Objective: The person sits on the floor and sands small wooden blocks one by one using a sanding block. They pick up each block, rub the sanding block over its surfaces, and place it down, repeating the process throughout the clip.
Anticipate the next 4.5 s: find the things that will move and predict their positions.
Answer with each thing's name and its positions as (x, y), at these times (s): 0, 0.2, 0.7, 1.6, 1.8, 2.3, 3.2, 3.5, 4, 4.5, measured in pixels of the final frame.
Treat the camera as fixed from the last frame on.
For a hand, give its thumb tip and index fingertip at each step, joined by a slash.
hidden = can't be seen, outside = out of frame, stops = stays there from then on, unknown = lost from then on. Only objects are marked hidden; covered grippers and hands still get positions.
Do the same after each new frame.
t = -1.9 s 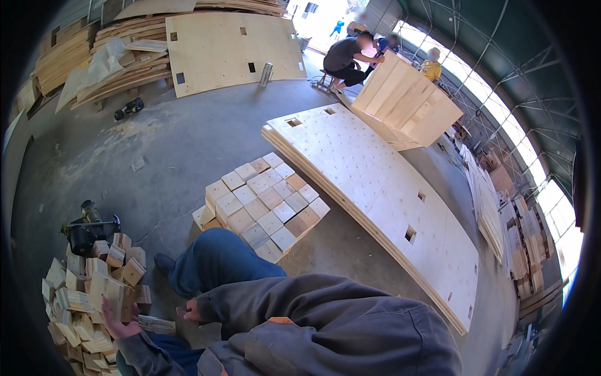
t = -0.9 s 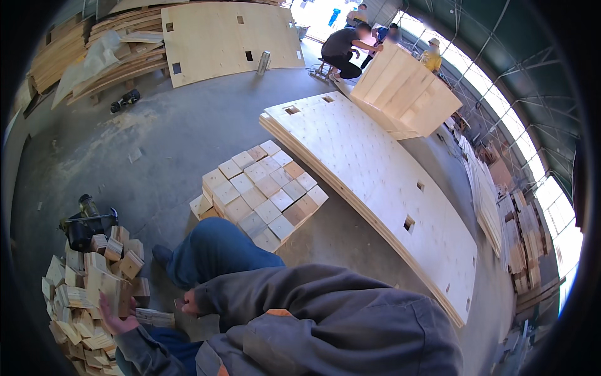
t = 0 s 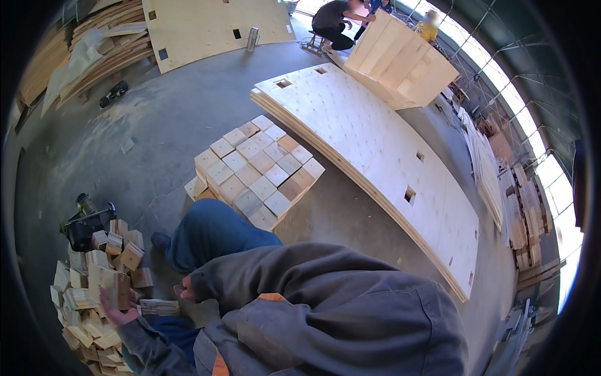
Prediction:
dark red sanding block: (179, 291) (178, 290) (172, 281) (173, 294) (168, 294) (175, 297) (160, 274) (164, 197) (265, 186) (268, 196)
square plywood block: (112, 288) (112, 287) (113, 286) (120, 297) (118, 299) (117, 302) (112, 306) (113, 306) (116, 303) (120, 295)
left hand: (98, 288)/(104, 282) (99, 286)/(102, 282) (102, 282)/(107, 284) (106, 296)/(108, 291) (108, 299)/(105, 296) (112, 304)/(108, 304) (98, 321)/(105, 302) (98, 320)/(105, 300) (100, 315)/(109, 297) (104, 306)/(112, 290)
right hand: (182, 297)/(187, 294) (181, 296)/(185, 293) (177, 287)/(179, 286) (176, 299)/(180, 294) (175, 297)/(179, 297) (177, 298)/(180, 298) (162, 274)/(161, 266) (173, 200)/(177, 182) (262, 195)/(273, 178) (268, 205)/(281, 186)

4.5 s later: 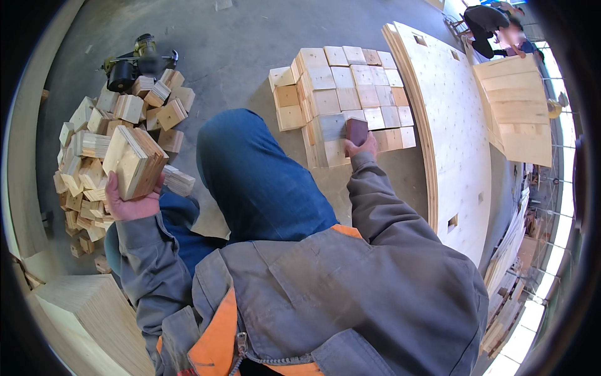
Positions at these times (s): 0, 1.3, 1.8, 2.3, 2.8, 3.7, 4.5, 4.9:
square plywood block: (135, 163) (147, 154) (183, 115) (298, 113) (290, 153) (297, 139) (287, 107) (287, 107)
left hand: (108, 174)/(128, 153) (134, 173)/(119, 140) (146, 180)/(109, 143) (113, 176)/(118, 157) (135, 167)/(135, 158) (171, 164)/(164, 154) (193, 167)/(180, 148) (185, 178)/(168, 156)
right hand: (348, 141)/(372, 131) (171, 171)/(170, 150) (203, 134)/(194, 115) (295, 125)/(296, 126) (287, 163)/(286, 171) (295, 152)/(291, 155) (295, 144)/(296, 141) (341, 125)/(361, 106)

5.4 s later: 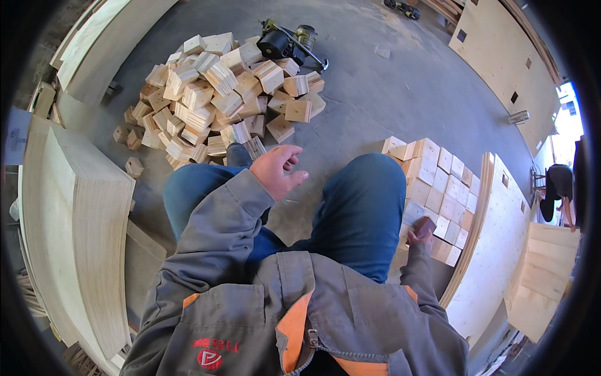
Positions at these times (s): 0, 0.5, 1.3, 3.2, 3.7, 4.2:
dark red sanding block: (424, 228) (423, 228) (433, 213) (388, 113) (388, 113) (387, 118)
left hand: (304, 176)/(300, 152) (299, 177)/(295, 154) (287, 171)/(289, 148) unknown
right hand: (410, 234)/(431, 230) (411, 236)/(427, 234) (426, 215)/(443, 216) (402, 118)/(385, 107) (403, 116)/(385, 108) (394, 123)/(386, 110)

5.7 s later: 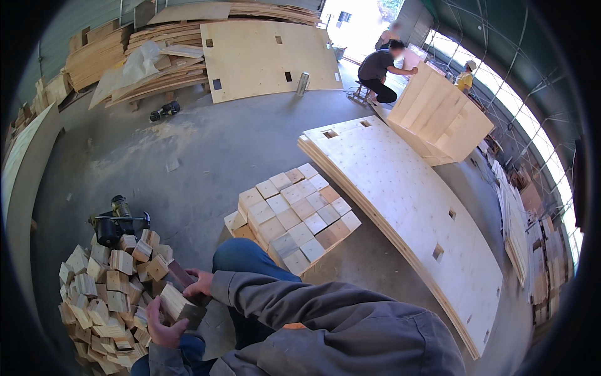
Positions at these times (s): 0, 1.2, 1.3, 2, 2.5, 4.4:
dark red sanding block: (183, 277) (183, 272) (183, 272) (184, 264) (182, 260) (187, 252)
square plywood block: (180, 306) (177, 299) (177, 300) (177, 292) (173, 284) (174, 276)
left hand: (184, 324)/(157, 299) (177, 323)/(155, 291) (178, 323)/(155, 290) (179, 312)/(160, 283) (172, 305)/(148, 283) (168, 300)/(168, 297)
right hand: (184, 292)/(182, 271) (181, 283)/(180, 271) (182, 283)/(180, 272) (185, 276)/(186, 270) (183, 267)/(178, 263) (184, 265)/(184, 251)

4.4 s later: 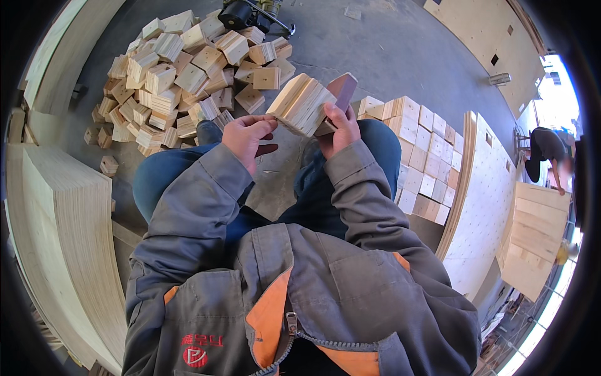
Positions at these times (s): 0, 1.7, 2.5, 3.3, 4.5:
dark red sanding block: (339, 98) (350, 99) (324, 98) stops
square plywood block: (302, 105) (313, 99) (284, 116) (286, 113) (274, 110)
left hand: (271, 123)/(272, 119) (271, 130)/(269, 130) (246, 103)/(273, 103) (252, 106)/(281, 102) (246, 104)/(271, 100)
right hand: (329, 107)/(333, 92) (344, 103)/(338, 93) (317, 114)/(314, 92) (320, 114)/(316, 92) (311, 109)/(322, 95)

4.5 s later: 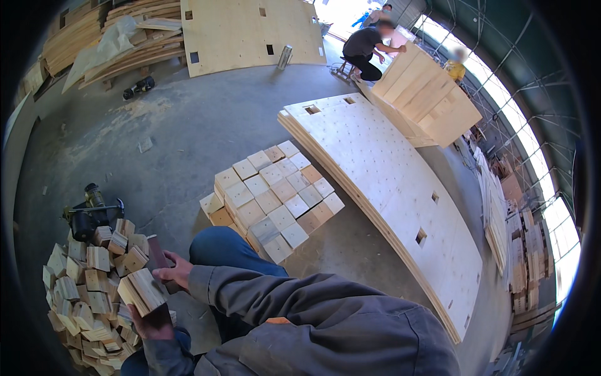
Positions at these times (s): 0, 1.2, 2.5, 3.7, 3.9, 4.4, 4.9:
dark red sanding block: (161, 258) (144, 309) (147, 306) (148, 311) (135, 288) (151, 305) (140, 276)
square plywood block: (143, 293) (123, 296) (128, 298) (128, 302) (131, 297) (131, 299) (138, 300)
right hand: (155, 274)/(158, 251) (160, 324)/(139, 299) (165, 319)/(144, 300) (164, 321)/(144, 301) (150, 303)/(133, 281) (171, 322)/(148, 302) (158, 298)/(141, 273)

